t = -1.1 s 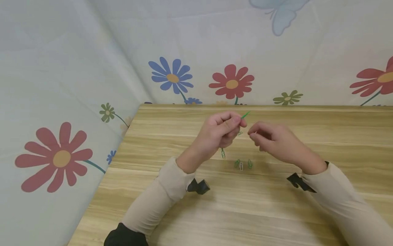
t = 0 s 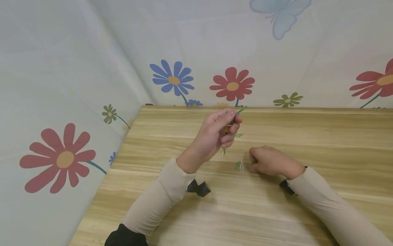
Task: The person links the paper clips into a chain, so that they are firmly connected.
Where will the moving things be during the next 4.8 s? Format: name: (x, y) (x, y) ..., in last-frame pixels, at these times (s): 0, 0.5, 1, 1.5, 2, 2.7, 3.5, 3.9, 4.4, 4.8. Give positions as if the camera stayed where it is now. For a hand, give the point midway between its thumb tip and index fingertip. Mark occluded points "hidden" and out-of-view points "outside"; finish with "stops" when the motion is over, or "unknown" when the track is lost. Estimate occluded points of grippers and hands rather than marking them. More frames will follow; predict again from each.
paper clip chain: (228, 131) (230, 132) (232, 144) (232, 145) (233, 145) (230, 158) (234, 149) (238, 146) (229, 154) (232, 158)
green paper clip: hidden (253, 139) (265, 126) (262, 130) (266, 133) (260, 138) (248, 120) (248, 119) (250, 122) (252, 129)
white paper clip: (241, 167) (241, 167) (241, 167) (241, 167) (241, 167) (241, 167) (241, 167) (241, 167) (249, 150) (258, 131)
left hand: (232, 119) (234, 122) (243, 134) (242, 136) (244, 136) (245, 142) (244, 132) (242, 130) (241, 132) (242, 135)
right hand: (247, 166) (252, 144) (264, 133) (261, 135) (266, 137) (260, 140) (237, 165) (237, 165) (246, 153) (257, 131)

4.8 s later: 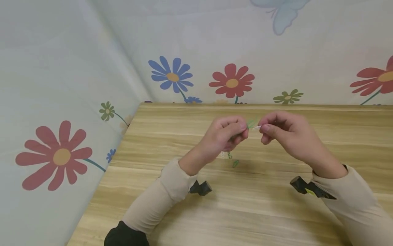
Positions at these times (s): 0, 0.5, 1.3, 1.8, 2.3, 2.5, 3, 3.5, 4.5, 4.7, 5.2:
paper clip chain: (230, 154) (228, 154) (225, 156) (225, 156) (236, 153) (229, 158) (221, 154) (217, 154) (221, 154) stops
white paper clip: (256, 127) (263, 123) (259, 128) (259, 127) (259, 130) (256, 130) (245, 121) (239, 118) (248, 117) (246, 117) (243, 117)
green paper clip: (236, 163) (236, 163) (236, 163) (236, 163) (236, 163) (236, 163) (236, 163) (233, 167) (240, 175) stops
left hand: (240, 132) (242, 132) (244, 133) (243, 134) (248, 138) (244, 138) (237, 130) (234, 127) (237, 127) (236, 126) (234, 125)
right hand: (256, 128) (262, 126) (257, 129) (253, 132) (256, 133) (256, 131) (230, 156) (234, 165) (240, 172) (240, 171) (241, 175)

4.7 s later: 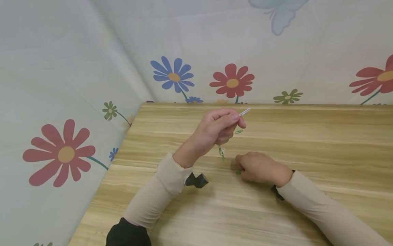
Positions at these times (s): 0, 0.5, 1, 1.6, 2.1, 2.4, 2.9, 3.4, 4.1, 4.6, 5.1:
paper clip chain: (220, 150) (220, 149) (217, 145) (213, 141) (218, 145) (215, 142) (225, 143) (220, 139) (207, 136) (213, 140) (216, 143)
white paper clip: (244, 113) (242, 112) (241, 108) (244, 115) (244, 119) (241, 115) (242, 128) hidden hidden hidden hidden
green paper clip: (239, 172) (239, 174) (245, 140) (258, 116) (249, 118) (243, 121) (248, 126) (242, 111) (226, 98) (230, 99) (238, 104)
green paper clip: (238, 132) (238, 132) (238, 132) (238, 132) (238, 132) (238, 132) (238, 132) (238, 132) (237, 133) (240, 128) (244, 122)
left hand: (235, 123) (233, 123) (231, 119) (232, 124) (232, 125) (232, 119) (242, 127) (232, 118) (223, 106) (226, 108) (231, 113)
right hand: (240, 170) (241, 173) (247, 140) (255, 115) (244, 116) (241, 116) (250, 114) (242, 115) (234, 134) (239, 142) (241, 130)

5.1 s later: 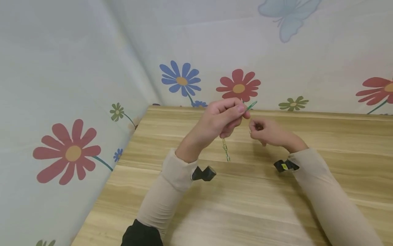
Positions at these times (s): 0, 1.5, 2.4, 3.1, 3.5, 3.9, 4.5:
paper clip chain: (225, 145) (228, 148) (227, 148) (210, 147) (204, 143) (214, 144) (221, 148)
green paper clip: (252, 105) (257, 116) hidden hidden hidden hidden hidden
green paper clip: (251, 126) (265, 114) (258, 112) (227, 101) (225, 101) (240, 101) (245, 105)
left hand: (240, 115) (247, 122) (245, 121) (221, 111) (221, 111) (229, 112) (233, 114)
right hand: (247, 134) (266, 110) (259, 113) (221, 152) (222, 155) (225, 157) (227, 160)

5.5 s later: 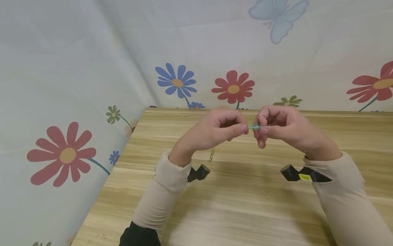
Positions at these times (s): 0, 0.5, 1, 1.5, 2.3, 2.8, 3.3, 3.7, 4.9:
paper clip chain: (213, 151) (216, 150) (245, 127) (284, 108) (305, 111) (315, 120) (315, 103) (292, 121) (299, 114)
green paper clip: (252, 127) (254, 124) (272, 114) hidden hidden hidden hidden hidden hidden
white paper clip: (258, 127) (268, 122) (286, 109) (345, 79) (383, 67) (391, 63) (369, 69) (349, 75) hidden
left hand: (239, 131) (238, 130) (244, 129) (244, 126) (245, 128) (245, 135) (240, 131) (238, 118) (229, 109)
right hand: (256, 130) (268, 125) (287, 111) (341, 84) (374, 71) (386, 69) (381, 64) (347, 80) unknown

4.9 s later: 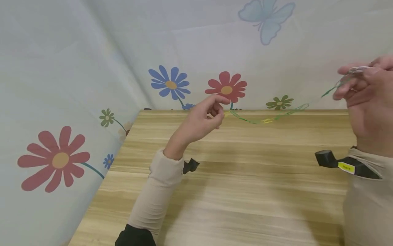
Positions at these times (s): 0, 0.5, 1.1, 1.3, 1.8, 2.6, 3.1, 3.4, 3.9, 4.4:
paper clip chain: (289, 113) (241, 139) (236, 141) (236, 150) (232, 140) (237, 143) (239, 145) (243, 137) (235, 126) (231, 151)
white paper clip: hidden (258, 108) (247, 113) (244, 116) (237, 124) (241, 122) (245, 124) (240, 123) (241, 114) (233, 139)
left hand: (222, 110) (220, 108) (223, 108) (224, 107) (230, 107) (236, 112) (233, 114) (223, 119) (218, 126) (215, 147)

